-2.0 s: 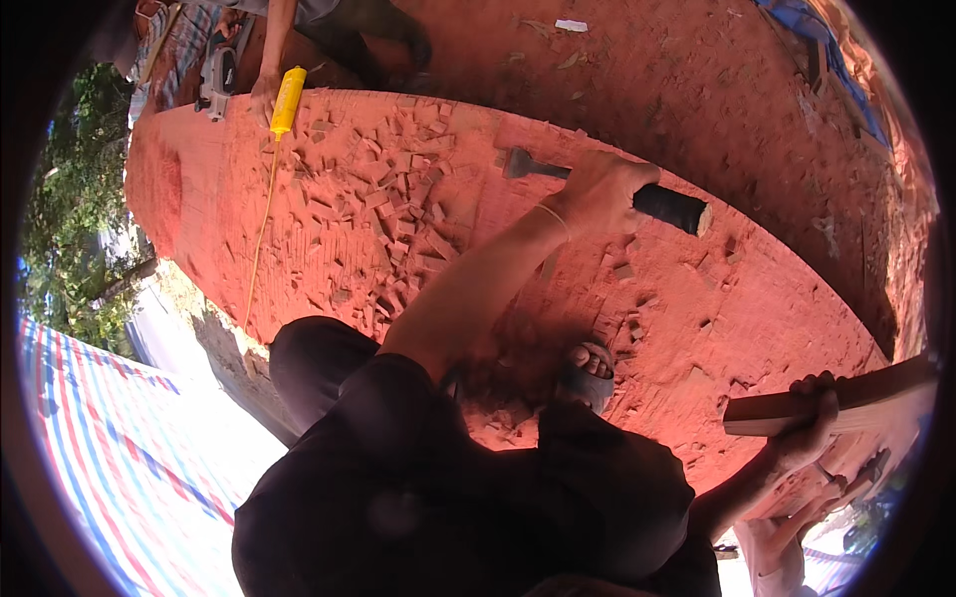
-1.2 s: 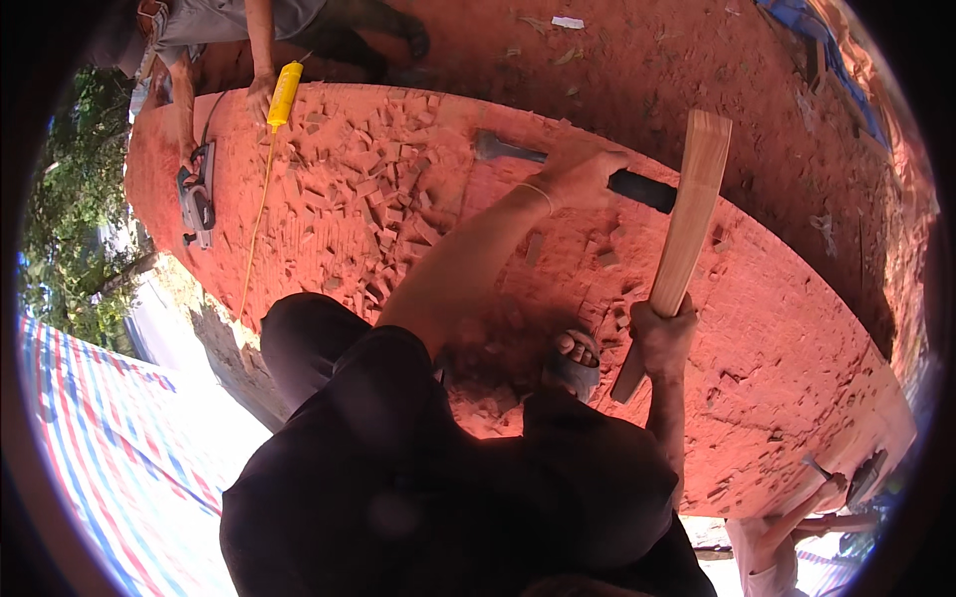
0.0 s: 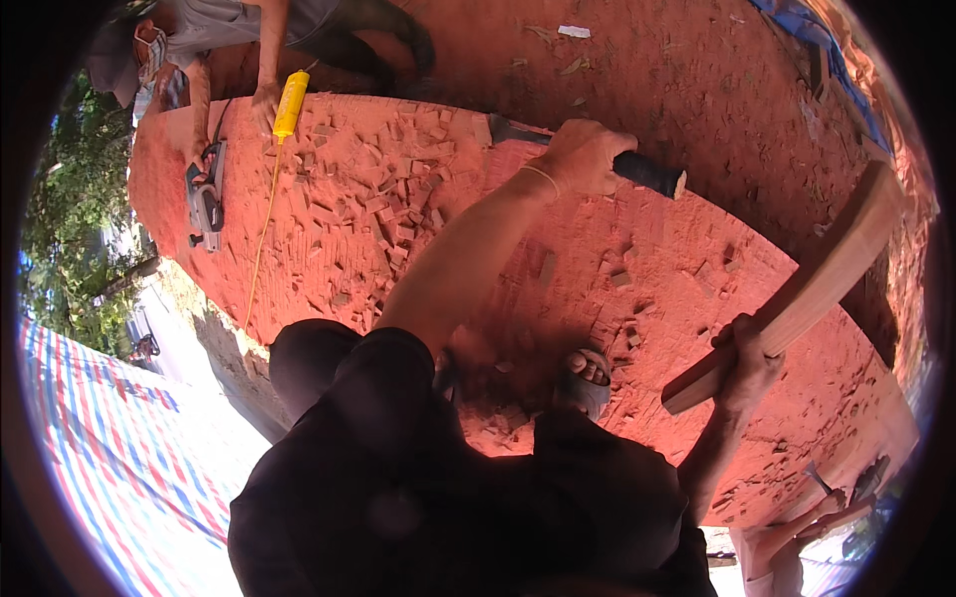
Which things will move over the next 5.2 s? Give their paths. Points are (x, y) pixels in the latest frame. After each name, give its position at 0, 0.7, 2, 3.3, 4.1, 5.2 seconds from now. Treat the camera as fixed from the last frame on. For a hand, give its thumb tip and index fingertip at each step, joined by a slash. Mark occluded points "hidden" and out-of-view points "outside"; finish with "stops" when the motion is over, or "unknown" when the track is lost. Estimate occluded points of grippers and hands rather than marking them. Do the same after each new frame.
wide chisel with black handle: (590, 155) (599, 186) (540, 195) (588, 182) (575, 213) (571, 259)
long wooden mallet club: (799, 303) (763, 363) (684, 300) (815, 350) (724, 312) (836, 427)
left hand: (615, 178)/(619, 158) (626, 204)/(631, 189) (574, 215)/(585, 199) (615, 198)/(619, 185) (607, 230)/(615, 212) (600, 285)/(608, 266)
right hand: (742, 320)/(738, 325) (708, 396)/(713, 398) (654, 361)/(664, 356) (809, 309)/(803, 301) (676, 359)/(686, 356) (809, 415)/(804, 406)

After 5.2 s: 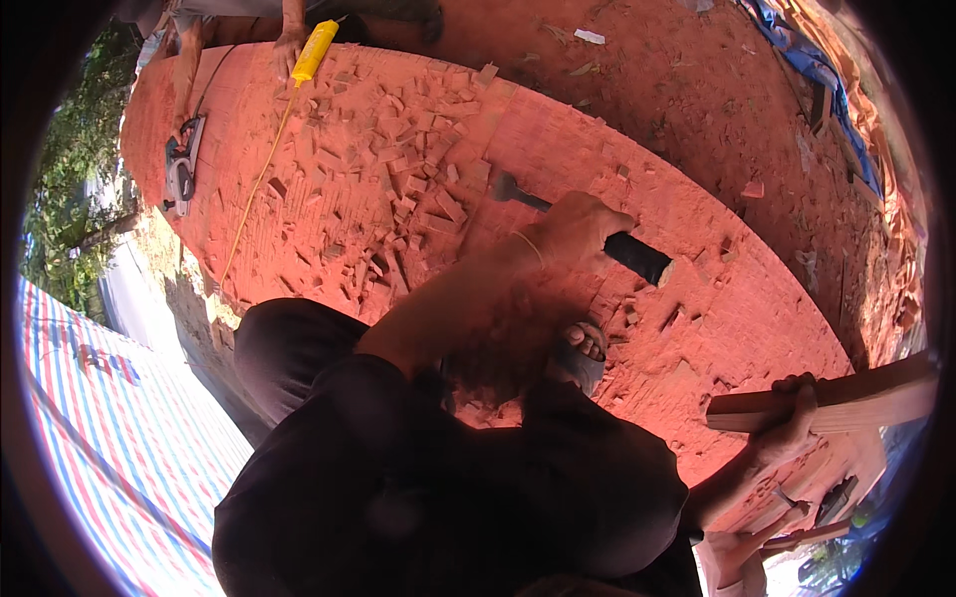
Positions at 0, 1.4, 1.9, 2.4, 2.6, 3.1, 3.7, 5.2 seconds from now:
wide chisel with black handle: (583, 227) (561, 259) (564, 257) (552, 247) (536, 264) (572, 232) (572, 225) (553, 278)
long wooden mallet club: (829, 404) (761, 359) (656, 325) (645, 311) (682, 341) (829, 423) (808, 416) (749, 352)
left hand: (608, 256)/(618, 238) (587, 285)/(595, 269) (591, 277)/(594, 264) (584, 282)/(588, 268) (566, 288)/(573, 275) (597, 255)/(602, 241) (594, 249)/(595, 235) (580, 309)/(585, 285)
right hand: (804, 392)/(797, 386) (709, 384)/(712, 385) (613, 382)/(626, 378) (616, 371)/(626, 367) (633, 399)/(642, 399) (806, 408)/(808, 398) (798, 392)/(790, 379) (690, 378)/(689, 379)

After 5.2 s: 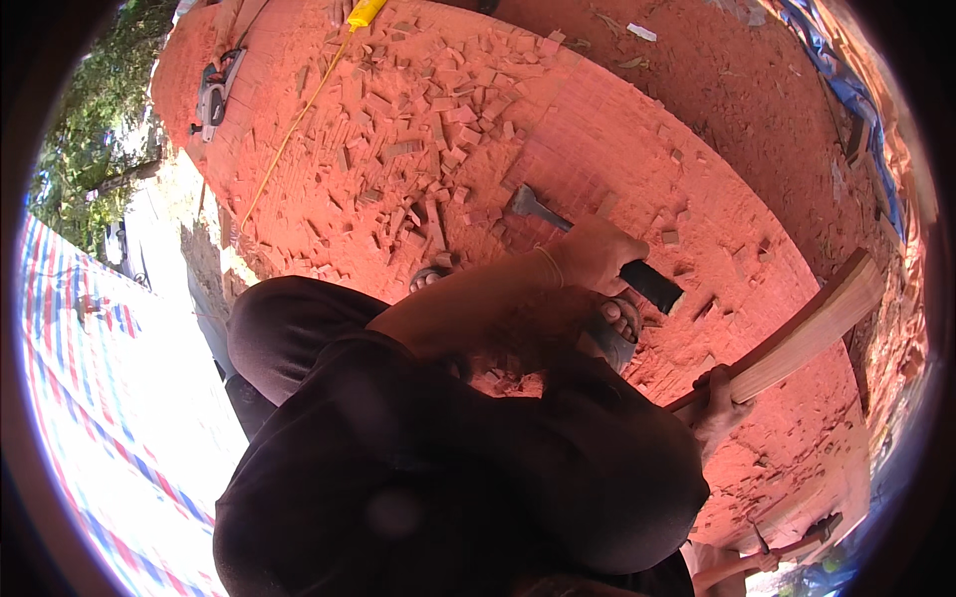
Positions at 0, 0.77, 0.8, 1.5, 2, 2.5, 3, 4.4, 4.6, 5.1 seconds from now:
wide chisel with black handle: (597, 249) (598, 245) (599, 243) (596, 244) (591, 264) (591, 257) (585, 252) (576, 234) (599, 235) (607, 211)
long wooden mallet club: (780, 351) (753, 321) (783, 347) (808, 431) (768, 357) (793, 456) (809, 422) (763, 380) (796, 413) (827, 480)
left hand: (620, 285)/(628, 261) (622, 278)/(628, 259) (623, 276)/(629, 256) (619, 277)/(624, 258) (613, 308)/(622, 280) (614, 293)/(622, 269) (607, 291)/(621, 266) (597, 264)/(605, 248) (621, 264)/(626, 247) (630, 234)/(638, 218)
right hand: (721, 369)/(719, 371) (695, 380)/(701, 381) (709, 386)/(710, 387) (797, 398)/(790, 396) (706, 391)/(711, 392) (785, 422)/(781, 411) (767, 418)/(759, 421) (690, 411)/(695, 413) (742, 413)/(732, 422) (846, 466)/(841, 449)

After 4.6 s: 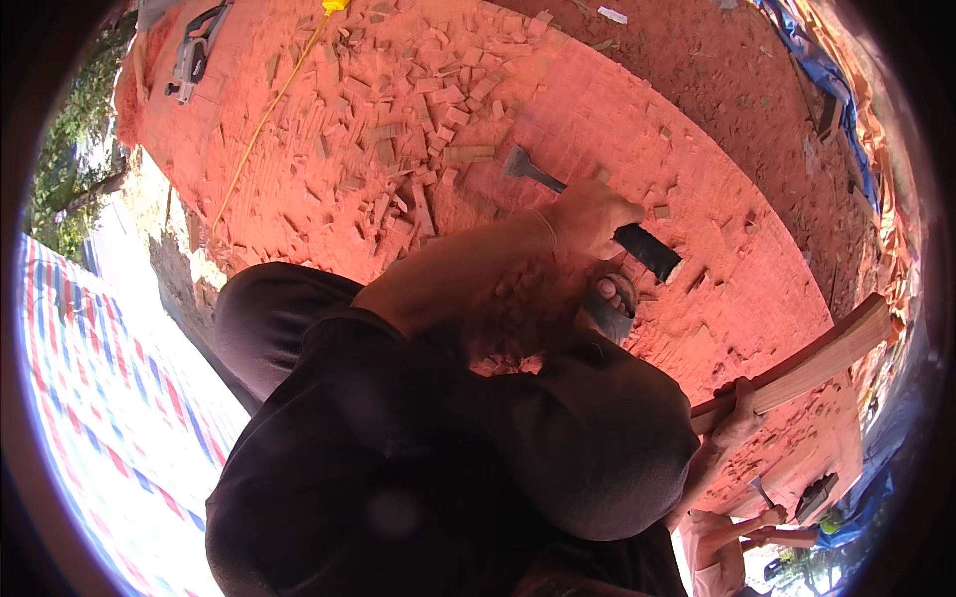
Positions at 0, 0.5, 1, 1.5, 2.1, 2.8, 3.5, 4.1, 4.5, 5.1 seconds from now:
wide chisel with black handle: (595, 212) (600, 188) (590, 192) (570, 209) (568, 205) (566, 204) (601, 182) (584, 181) (600, 183) (586, 192)
long wooden mallet club: (795, 375) (833, 434) (808, 369) (724, 307) (825, 392) (739, 284) (758, 336) (683, 249) (814, 375) (789, 349)
left hand: (618, 240)/(623, 223) (624, 210)/(631, 194) (616, 218)/(621, 200) (590, 242)/(594, 226) (590, 232)/(593, 212) (589, 233)/(590, 211) (619, 213)/(639, 194) (602, 211)/(613, 193) (621, 214)/(629, 198) (603, 223)/(611, 203)
right hand: (743, 379)/(734, 387) (850, 419)/(842, 404) (762, 359)/(761, 356) (671, 360)/(679, 365) (830, 368)/(816, 358) (672, 305)/(678, 308) (693, 368)/(695, 371) (640, 315)/(651, 318) (777, 365)/(766, 370) (740, 319)/(744, 312)

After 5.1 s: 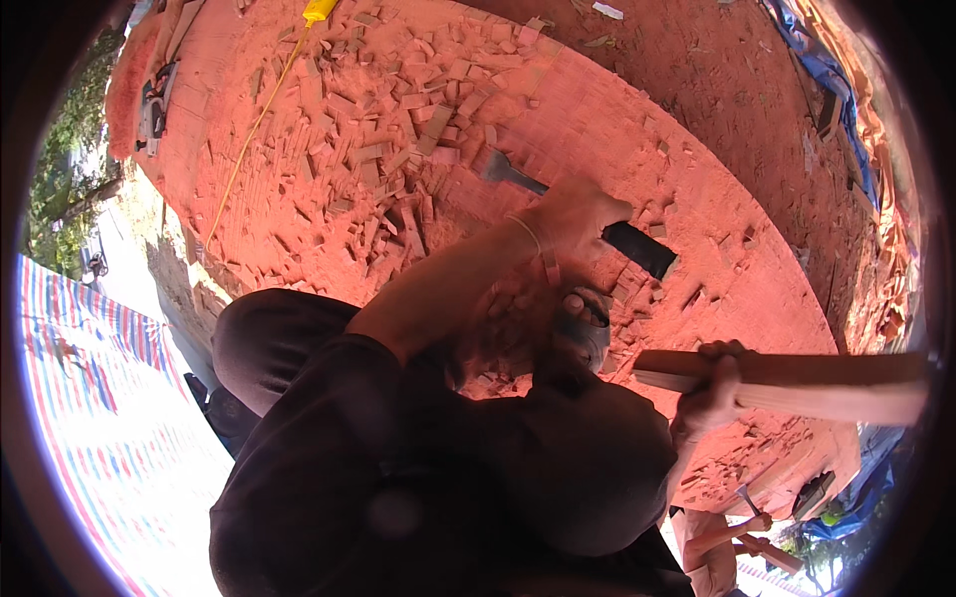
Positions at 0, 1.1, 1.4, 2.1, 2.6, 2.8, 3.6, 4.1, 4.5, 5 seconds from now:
wide chisel with black handle: (580, 212) (570, 204) (537, 223) (622, 160) (619, 160) (618, 162) (606, 151) (602, 144) (596, 140) (549, 129)
long wooden mallet club: (780, 382) (805, 424) (639, 295) (811, 390) (718, 264) (828, 362) (837, 387) (789, 271) (713, 228) (653, 238)
left hand: (597, 244)/(605, 224) (596, 232)/(601, 212) (556, 253)/(569, 231) (643, 181)/(646, 164) (641, 177)/(640, 163) (639, 179)/(640, 166) (628, 169)/(625, 152) (627, 155)/(626, 142) (624, 154)/(620, 140) (577, 156)/(583, 139)
right hand: (732, 350)/(737, 342) (798, 395)/(788, 385) (609, 352)/(624, 352) (758, 397)/(752, 401) (679, 314)/(688, 304) (841, 337)/(827, 321) (836, 371)/(828, 355) (721, 317)/(730, 309) (672, 280)/(683, 277) (629, 293)/(644, 285)

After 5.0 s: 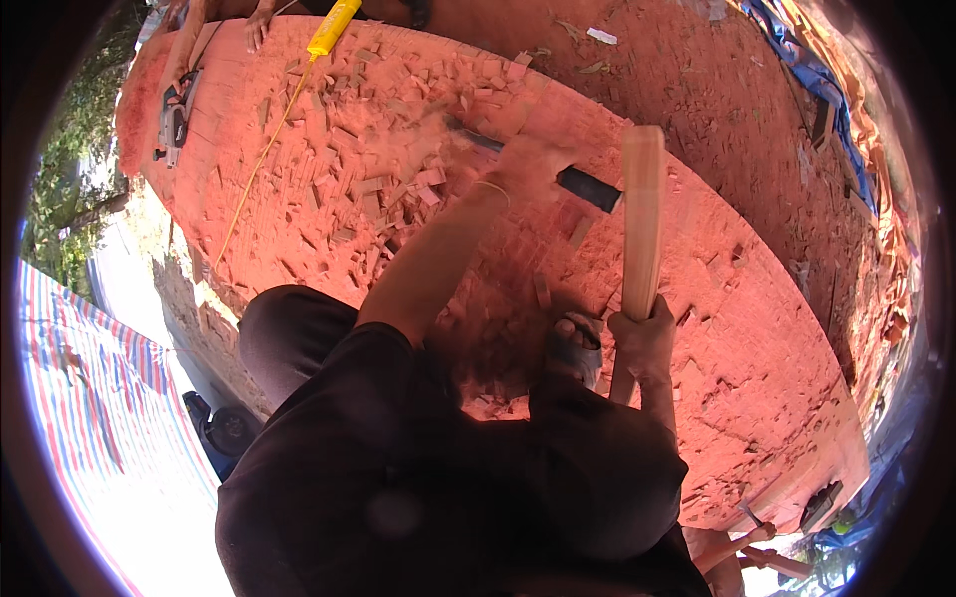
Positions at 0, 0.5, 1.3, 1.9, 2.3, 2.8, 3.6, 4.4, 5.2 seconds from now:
wide chisel with black handle: (538, 161) (581, 216) (573, 194) (573, 193) (559, 197) (620, 160) (617, 161) (608, 155) (598, 151)
long wooden mallet club: (639, 261) (782, 345) (805, 356) (813, 413) (717, 288) (761, 371) (804, 371) (794, 319) (803, 323)
left hand: (564, 186)/(570, 169) (598, 237)/(603, 217) (597, 208)/(592, 194) (594, 214)/(599, 197) (580, 226)/(585, 208) (643, 186)/(650, 166) (641, 180)/(643, 169) (628, 170)/(625, 156) (622, 171)/(626, 158)
right hand: (617, 315)/(632, 307) (724, 370)/(725, 376) (748, 360)/(756, 357) (801, 390)/(792, 386) (660, 343)/(667, 336) (715, 377)/(712, 379) (771, 371)/(762, 366) (757, 282)/(760, 280) (744, 329)/(747, 323)

